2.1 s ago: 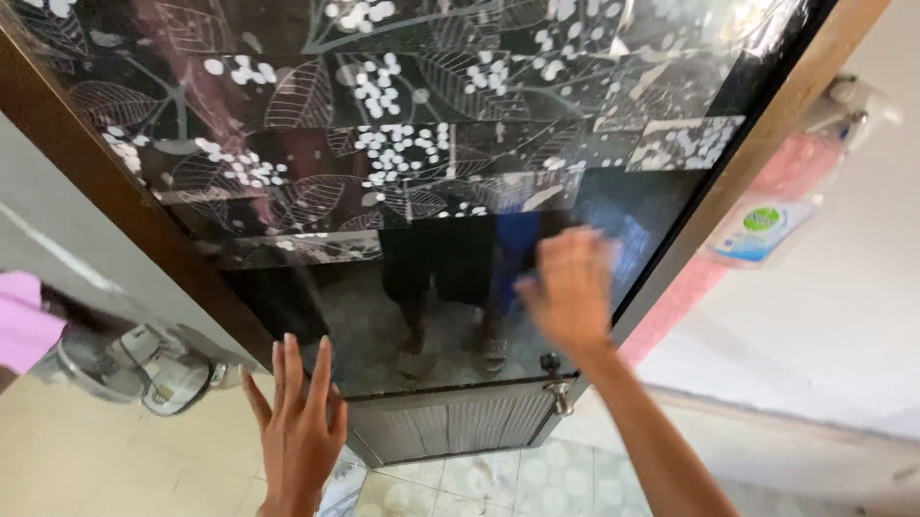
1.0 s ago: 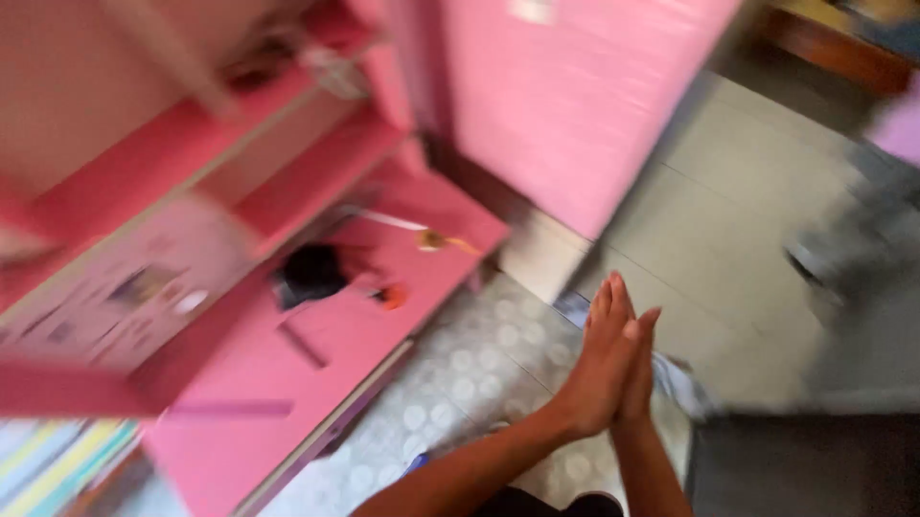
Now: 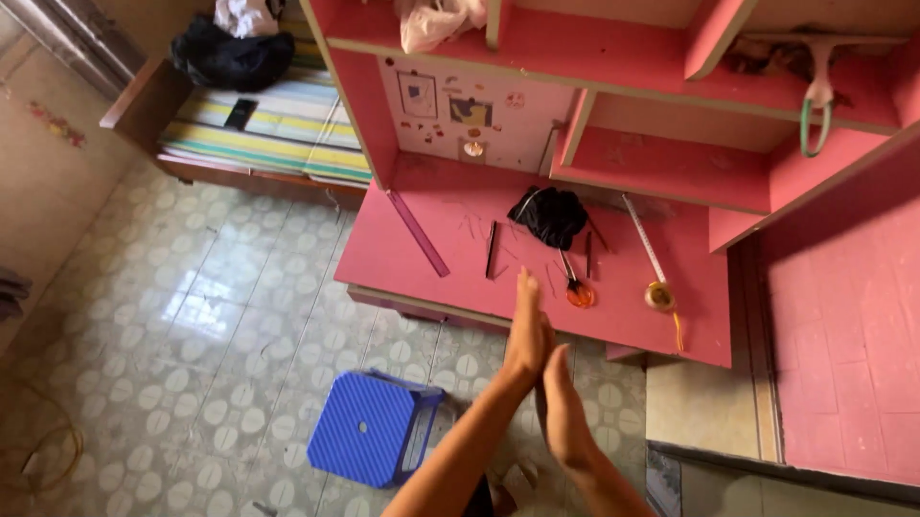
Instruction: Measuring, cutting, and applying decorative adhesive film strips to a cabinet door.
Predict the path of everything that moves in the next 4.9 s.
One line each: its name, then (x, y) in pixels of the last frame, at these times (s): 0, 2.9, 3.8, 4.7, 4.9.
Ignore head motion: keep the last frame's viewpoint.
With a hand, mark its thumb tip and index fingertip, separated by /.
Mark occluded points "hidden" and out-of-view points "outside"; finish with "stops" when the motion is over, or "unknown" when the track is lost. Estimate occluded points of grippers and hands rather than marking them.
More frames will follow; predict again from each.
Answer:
black pen: (490, 248) (556, 279) (564, 287) stops
thin film trimmings: (489, 241) (489, 241) (419, 190) (412, 191) (411, 187)
left hand: (562, 319)/(548, 282) (358, 320)/(364, 314) (402, 248)/(406, 229) stops
right hand: (576, 341)/(543, 312) (551, 291)/(551, 280) (449, 224)/(463, 206) (478, 241)/(503, 226) (430, 202)/(456, 192)

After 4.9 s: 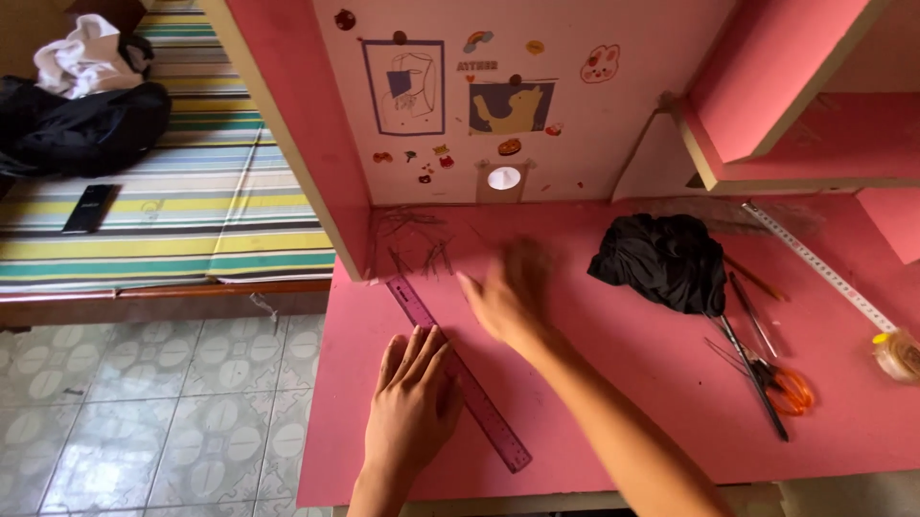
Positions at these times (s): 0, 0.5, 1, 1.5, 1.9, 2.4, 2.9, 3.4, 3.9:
pink plastic ruler: (459, 373) (459, 373) (459, 373) (459, 373) (528, 345) (557, 321) stops
floral film strip: hidden hidden hidden hidden hidden hidden hidden (492, 267) (450, 309)
floral film strip: hidden hidden hidden hidden hidden hidden hidden (458, 320) (526, 253)
translucent patterned film strips: hidden hidden hidden hidden (707, 207) (700, 271) (602, 330) (461, 308) (525, 252)
thin film trimmings: (431, 256) (413, 248) (409, 234) stops
left hand: (452, 377)/(450, 343) (442, 382)/(446, 343) (475, 382)/(461, 337) (531, 367)/(520, 322) (527, 357)/(512, 313) (625, 330)/(599, 264) (553, 355)/(514, 287) (455, 340)/(450, 338) (427, 300)/(430, 290)
right hand: (460, 276)/(499, 247) (439, 301)/(462, 262) (585, 300)/(576, 282) (730, 205)/(699, 190) (750, 196)/(732, 191) (772, 252)/(750, 250) (620, 311)/(613, 307) (473, 318)/(484, 327) (524, 273)/(526, 271)

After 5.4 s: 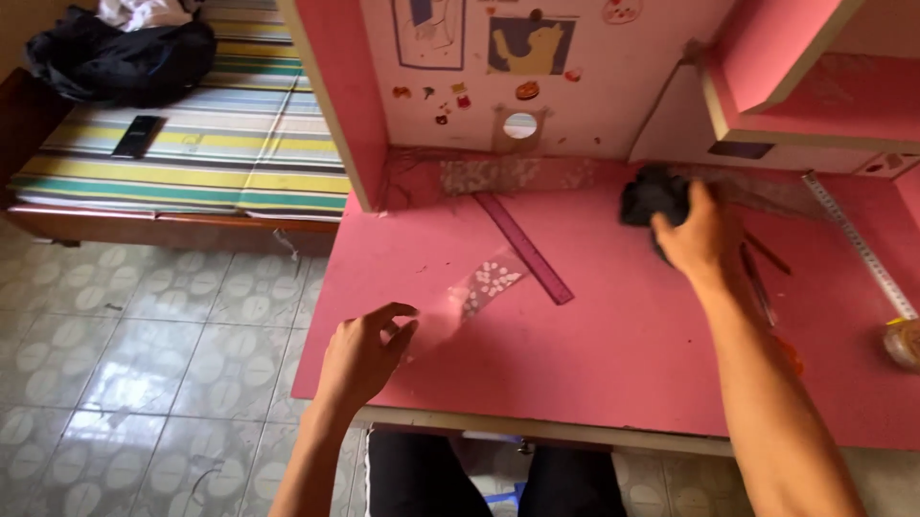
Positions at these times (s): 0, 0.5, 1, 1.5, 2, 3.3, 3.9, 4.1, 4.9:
pink plastic ruler: (523, 247) (485, 205) (538, 214) stops
black cloth: (660, 204) (558, 235) (358, 325) (472, 250) (385, 313) (460, 373) (475, 307) (454, 313) (446, 369)
floral film strip: (467, 294) (437, 315) (452, 305) (405, 331) (352, 358) (360, 167) (432, 361) (488, 308) (479, 302)
left hand: (413, 327)/(418, 316) (379, 342)/(369, 329) (352, 364)/(334, 324) (330, 368)/(304, 341) (333, 371)/(309, 347) (259, 224)/(273, 232) (407, 350)/(390, 329) (380, 330)/(351, 309) (507, 258)/(501, 248)
right hand: (661, 217)/(682, 195) (545, 216)/(570, 210) (372, 364)/(336, 302) (491, 274)/(509, 249) (409, 356)/(383, 328) (463, 395)/(463, 356) (475, 327)/(478, 291) (438, 353)/(432, 315) (436, 409)/(423, 380)

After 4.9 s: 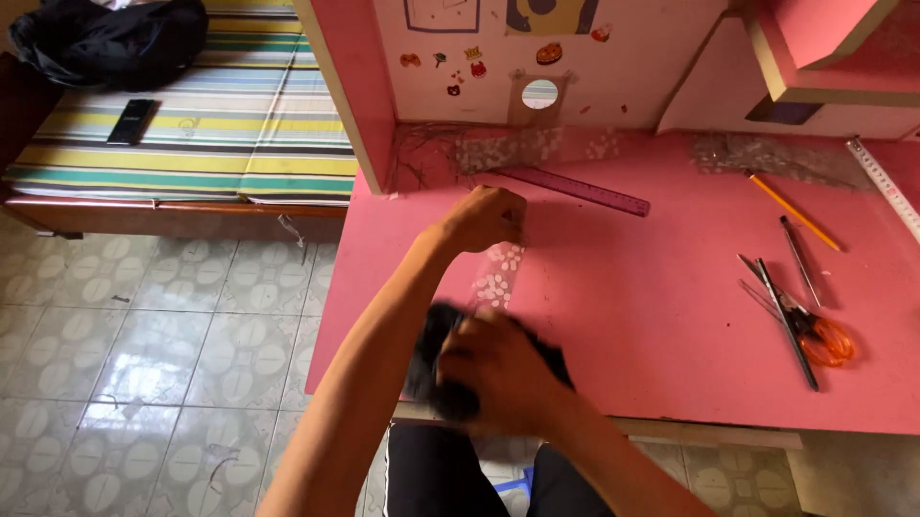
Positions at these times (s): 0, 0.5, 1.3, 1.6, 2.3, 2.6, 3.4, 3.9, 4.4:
black cloth: (467, 362) (479, 339) (405, 419) (650, 327) (477, 280) (536, 225) (585, 238) (518, 298) (508, 398)
floral film strip: (496, 287) (495, 287) (501, 279) (504, 275) (472, 327) (488, 311) (503, 310) (533, 243) (523, 283)
right hand: (458, 405)/(444, 374) (464, 369)/(440, 348) (414, 469)/(387, 420) (652, 305)/(667, 289) (488, 289)/(485, 262) (524, 252)/(512, 218) (587, 223)/(600, 197) (509, 342)/(498, 298) (489, 449)/(476, 398)

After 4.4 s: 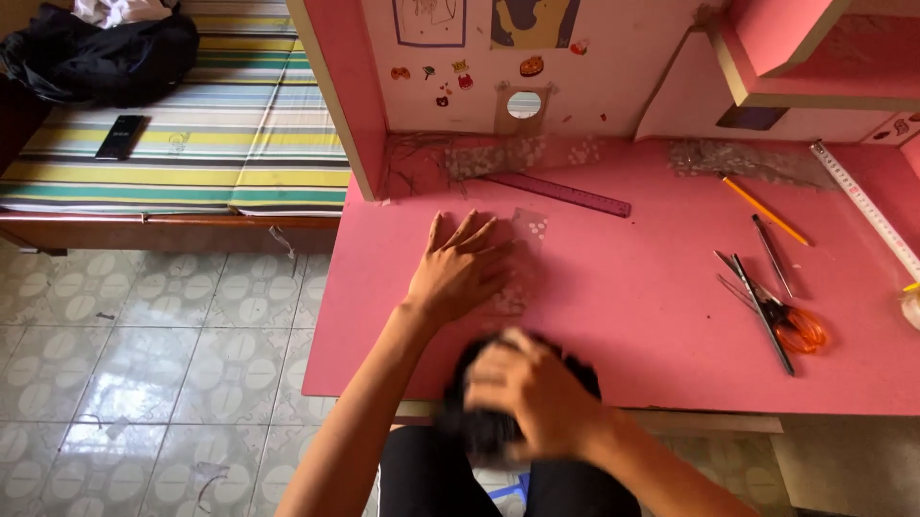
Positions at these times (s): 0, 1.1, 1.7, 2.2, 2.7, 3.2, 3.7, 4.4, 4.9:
black cloth: (506, 398) (618, 284) (618, 285) (617, 288) (628, 291) stops
floral film strip: (517, 287) (410, 316) stops
floral film strip: (522, 155) (506, 161) (529, 133) (552, 31) (591, 142) (468, 170) (342, 186) (400, 195) (450, 234)
translucent patterned film strips: (507, 155) (490, 165) (523, 170) (559, 175) (553, 175) (545, 174) (508, 164) (554, 178) (554, 178)
left hand: (506, 281)/(513, 249) (560, 151)/(567, 158) (571, 124)/(574, 103) (506, 6)/outside (541, 100)/(546, 72) (364, 120)/(357, 120) (329, 159)/(327, 151) (255, 144)/(242, 132) (397, 183)/(398, 163)
right hand: (490, 448)/(475, 398) (602, 272)/(614, 255) (600, 269)/(610, 253) (606, 275)/(614, 256) (596, 240)/(612, 154) (559, 191)/(550, 192) (541, 150)/(549, 117) (540, 232)/(533, 238) (580, 259)/(606, 203)

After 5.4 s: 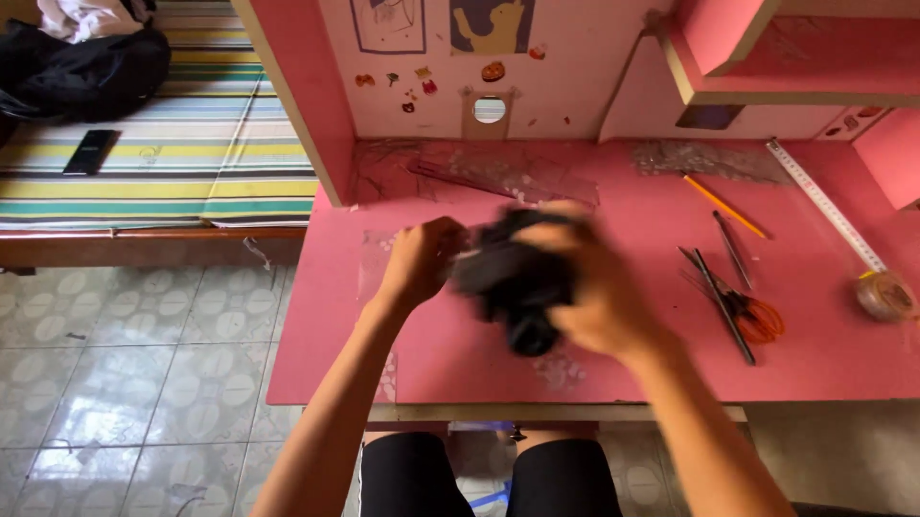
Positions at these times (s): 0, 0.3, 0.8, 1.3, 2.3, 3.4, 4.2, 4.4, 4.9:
black cloth: (520, 279) (496, 311) (556, 304) (593, 414) (536, 231) (499, 384) (502, 306) (604, 358) (522, 308)
floral film strip: (543, 359) (472, 251) (493, 263) (523, 304) (529, 319) (519, 260) (457, 250) (495, 279) (465, 251)
left hand: (460, 242)/(468, 237) (474, 233)/(474, 230) (483, 225)/(483, 224) (506, 215)/(495, 195) (515, 400)/(538, 388) (401, 188)/(401, 186) (445, 231)/(445, 229) stops
right hand: (556, 297)/(535, 236) (483, 344)/(499, 323) (555, 306)/(545, 266) (606, 433)/(599, 390) (516, 221)/(517, 198) (489, 418)/(475, 392) (496, 329)/(491, 292) (585, 376)/(592, 344) (508, 344)/(493, 303)

